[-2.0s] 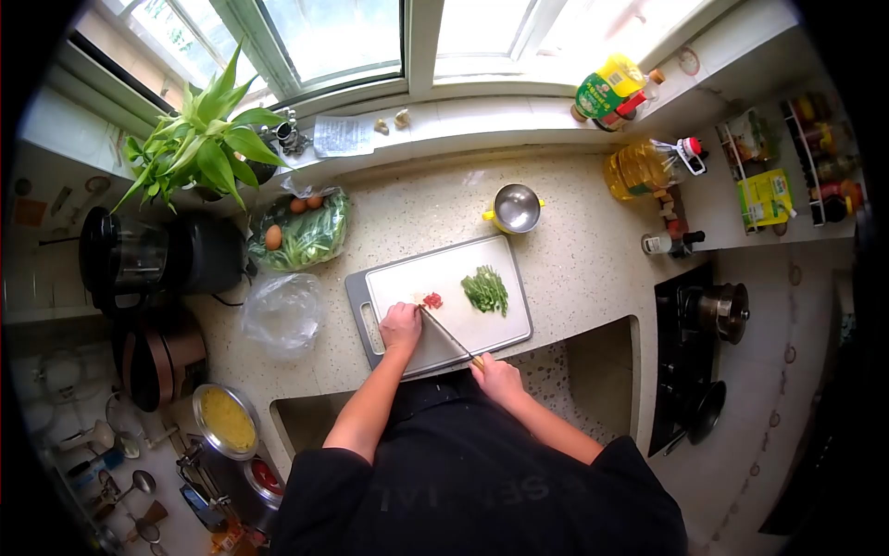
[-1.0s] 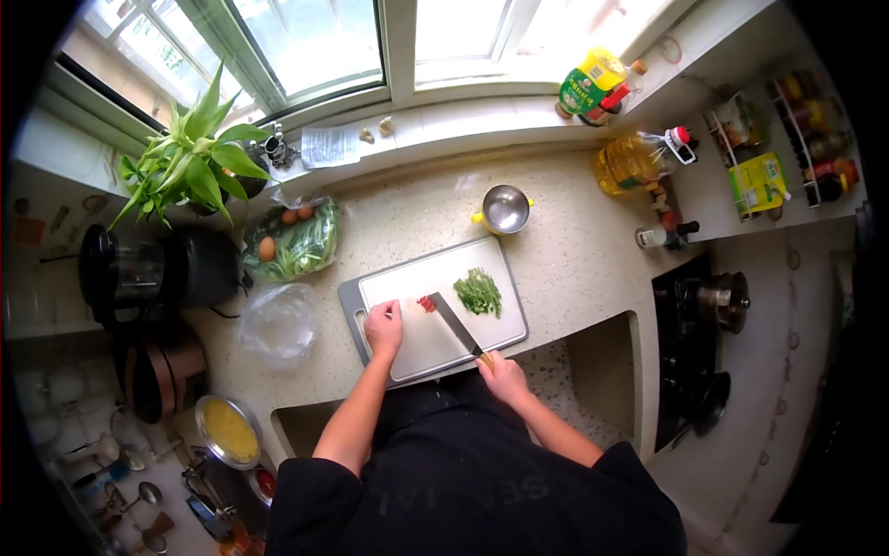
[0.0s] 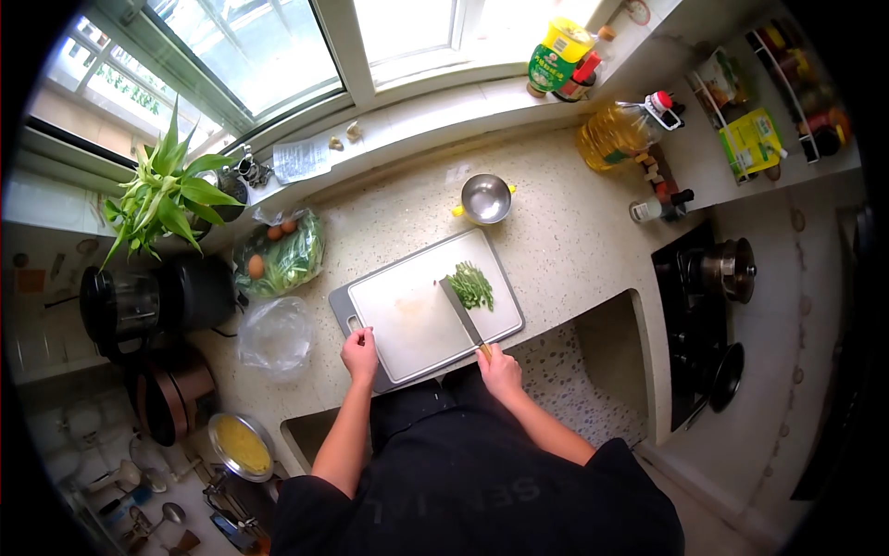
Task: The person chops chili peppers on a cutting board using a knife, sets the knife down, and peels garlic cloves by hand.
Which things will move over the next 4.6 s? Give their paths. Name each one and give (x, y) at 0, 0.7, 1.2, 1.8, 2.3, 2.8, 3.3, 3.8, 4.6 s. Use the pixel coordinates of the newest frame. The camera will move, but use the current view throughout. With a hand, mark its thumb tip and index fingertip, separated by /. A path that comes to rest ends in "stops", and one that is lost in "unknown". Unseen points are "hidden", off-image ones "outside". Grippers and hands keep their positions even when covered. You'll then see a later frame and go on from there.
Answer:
cleaver with wooden handle: (465, 318) (448, 307) (447, 310) (456, 304) (521, 287) stops
white garlic cluster: (354, 132) (354, 132) (354, 132) (354, 132) (354, 132) (354, 132) (356, 127) (392, 196) (396, 335)
left hand: (368, 330)/(369, 331) (366, 335)/(368, 334) (368, 334)/(369, 333) (366, 333)/(366, 330) (365, 332)/(366, 328) (359, 262)/(350, 245) (355, 138)/(350, 119) (397, 202)/(389, 187) (385, 349)/(386, 330)
right hand: (478, 352)/(491, 354) (464, 342)/(475, 341) (463, 345)/(474, 346) (469, 339)/(479, 340) (520, 327)/(534, 323) (517, 325)/(534, 322) (518, 347)/(531, 335) (474, 321)/(480, 302) (395, 353)/(411, 347)

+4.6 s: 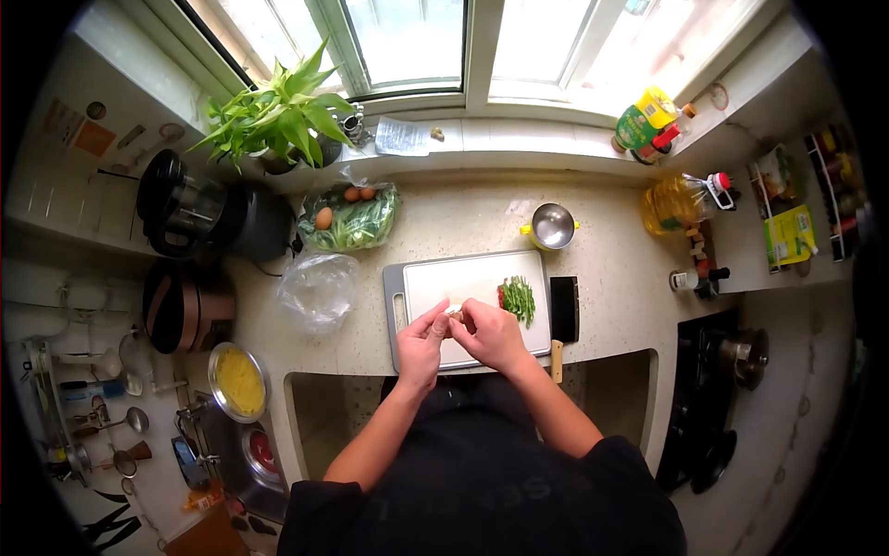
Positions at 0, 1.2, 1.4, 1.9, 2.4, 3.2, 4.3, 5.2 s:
white garlic cluster: (453, 310) (412, 322) (414, 322) (421, 330) (420, 329) (401, 327) (391, 292) (417, 288)
left hand: (444, 316)/(448, 302) (410, 329)/(408, 303) (413, 330)/(411, 305) (421, 343)/(423, 325) (417, 337)/(422, 314) (422, 323)/(426, 321) (398, 288)/(396, 279) (422, 280)/(418, 267)
right hand: (453, 321)/(467, 322) (450, 331)/(439, 326) (442, 321)/(435, 323) (424, 333)/(428, 338) (431, 324)/(432, 334) (435, 305)/(429, 315) (465, 237)/(425, 236) (442, 217)/(400, 219)

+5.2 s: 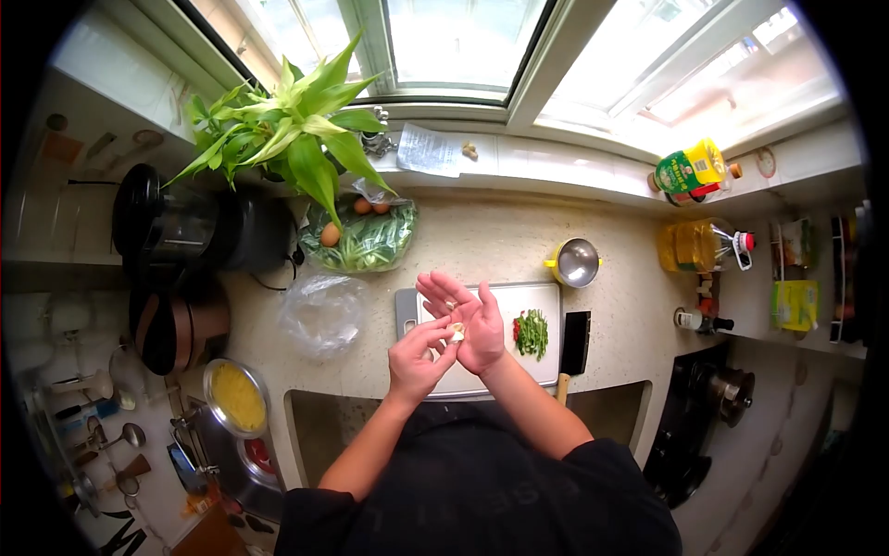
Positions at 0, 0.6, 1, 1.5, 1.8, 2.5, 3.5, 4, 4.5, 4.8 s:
white garlic cluster: (444, 342) (341, 362) (333, 346) (383, 315) (411, 319) (432, 321) (409, 365) (410, 371) hidden hidden
small garlic piece: hidden hidden hidden (397, 315) (491, 233) (503, 171) stops
left hand: (455, 343)/(452, 331) (352, 349)/(349, 345) (332, 338)/(331, 335) (377, 318)/(377, 312) (405, 321)/(405, 316) (430, 328)/(429, 316) (405, 361)/(412, 354) (404, 366)/(411, 357) (415, 371)/(418, 360) (420, 373)/(427, 365)
right hand: (484, 279)/(434, 274) (346, 300)/(325, 306) (335, 298)/(324, 293) (407, 306)/(388, 299) (491, 232)/(494, 220) (493, 221)/(491, 204) (421, 373)/(419, 369) (419, 379)/(417, 375) (429, 379)/(432, 379) (435, 379)/(439, 378)

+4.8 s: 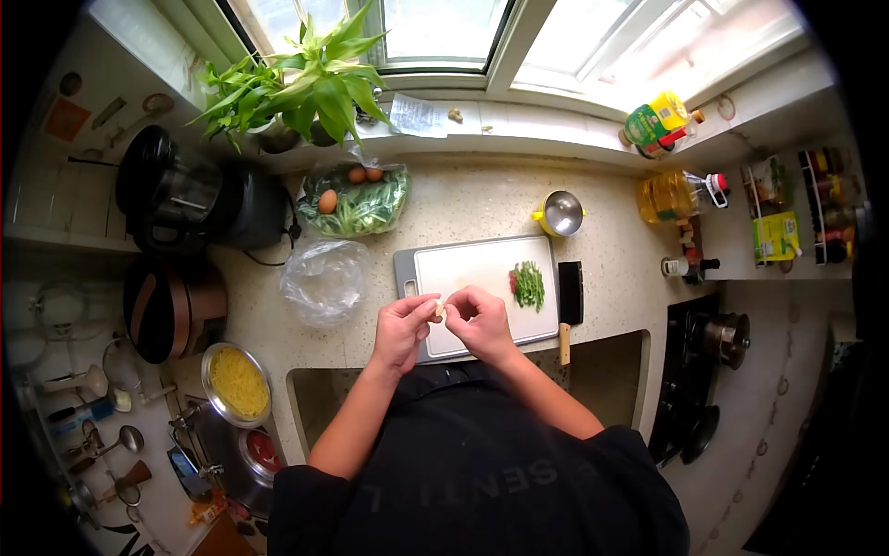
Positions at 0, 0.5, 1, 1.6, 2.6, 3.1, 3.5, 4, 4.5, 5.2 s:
white garlic clove: (439, 310) (441, 306) (429, 296) (424, 298) (418, 302) (426, 301) (429, 301) (422, 305) (412, 299) (411, 297)
left hand: (432, 303)/(437, 297) (436, 306)/(439, 297) (421, 302)/(426, 290) (412, 298)/(420, 289) (414, 306)/(417, 292) (425, 308)/(426, 291) (426, 309)/(426, 289) (420, 307)/(416, 285) (404, 300)/(398, 280) (400, 297)/(400, 276)
right hand: (447, 307)/(451, 307) (448, 305)/(452, 305) (437, 300)/(437, 296) (429, 291)/(430, 290) (428, 307)/(427, 305) (432, 306)/(437, 307) (434, 301)/(440, 300) (430, 300)/(431, 298) (421, 301)/(420, 298) (424, 287)/(423, 291)

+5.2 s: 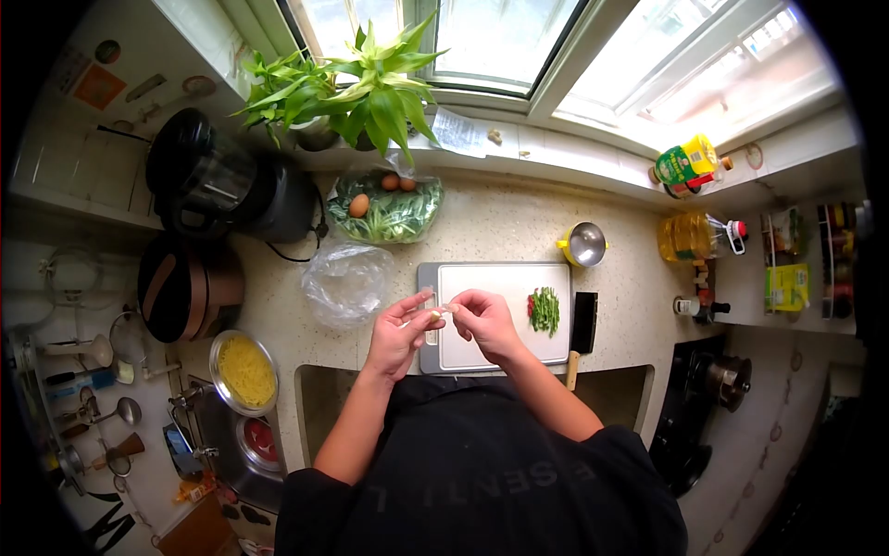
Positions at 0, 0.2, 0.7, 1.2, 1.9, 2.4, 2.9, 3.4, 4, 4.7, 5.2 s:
white garlic cluster: hidden hidden hidden hidden hidden hidden hidden (441, 310) (451, 314) (441, 329) (437, 335)
white garlic clove: (438, 314) (415, 317) (348, 322) (346, 311) (347, 316) (347, 324) (429, 312) (499, 321) hidden hidden hidden
left hand: (428, 314)/(428, 292) (409, 316)/(408, 289) (342, 326)/(334, 305) (342, 314)/(335, 300) (343, 318)/(341, 302) (343, 326)/(339, 309) (409, 311)/(410, 300) (425, 307)/(441, 295) (445, 319)/(453, 314) (442, 324)/(443, 330) (438, 327)/(440, 348)
right hand: (451, 306)/(450, 310) (444, 301)/(441, 305) (348, 292)/(343, 278) (357, 283)/(350, 277) (342, 286)/(344, 275) (358, 289)/(353, 277) (433, 315)/(436, 308) (488, 323)/(495, 316) (454, 322)/(462, 317) (442, 340)/(441, 324) (445, 343)/(436, 325)

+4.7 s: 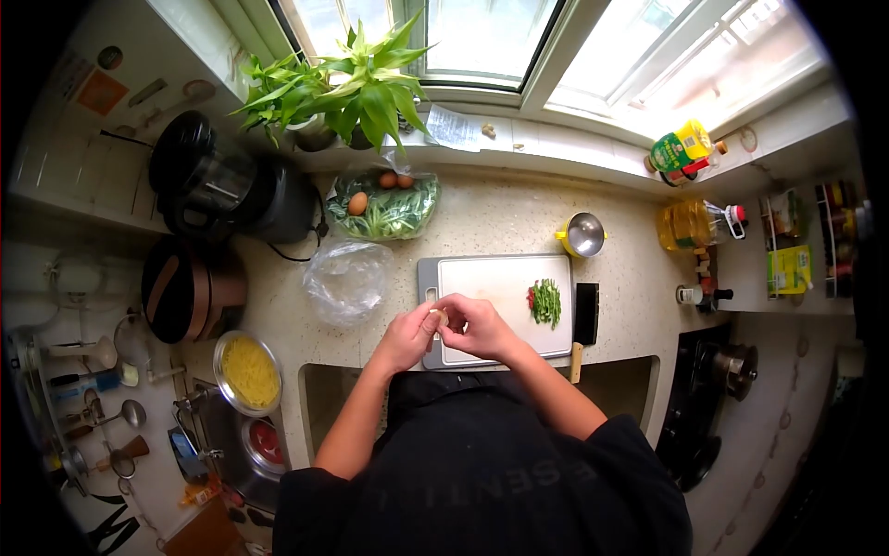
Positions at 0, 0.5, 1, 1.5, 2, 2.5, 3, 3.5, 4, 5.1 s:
white garlic cluster: (439, 318) (436, 324) (437, 328) (423, 308) (403, 316) (378, 306) (346, 296) (341, 287) (338, 292) (318, 324)
left hand: (440, 312)/(442, 320) (436, 316)/(440, 338) (430, 317)/(444, 334) (416, 307)/(421, 286) (398, 318)/(405, 299) (372, 312)/(373, 296) (345, 302)/(339, 290) (337, 285)/(339, 278) (333, 289)/(335, 277) (309, 313)/(315, 307)
right hand: (441, 329)/(439, 313) (443, 332)/(434, 314) (444, 316)/(437, 314) (430, 320)/(434, 300) (413, 314)/(415, 311) (387, 299)/(391, 297) (350, 297)/(357, 293) (345, 288)/(352, 287) (334, 294)/(349, 293) (357, 284)/(357, 272)

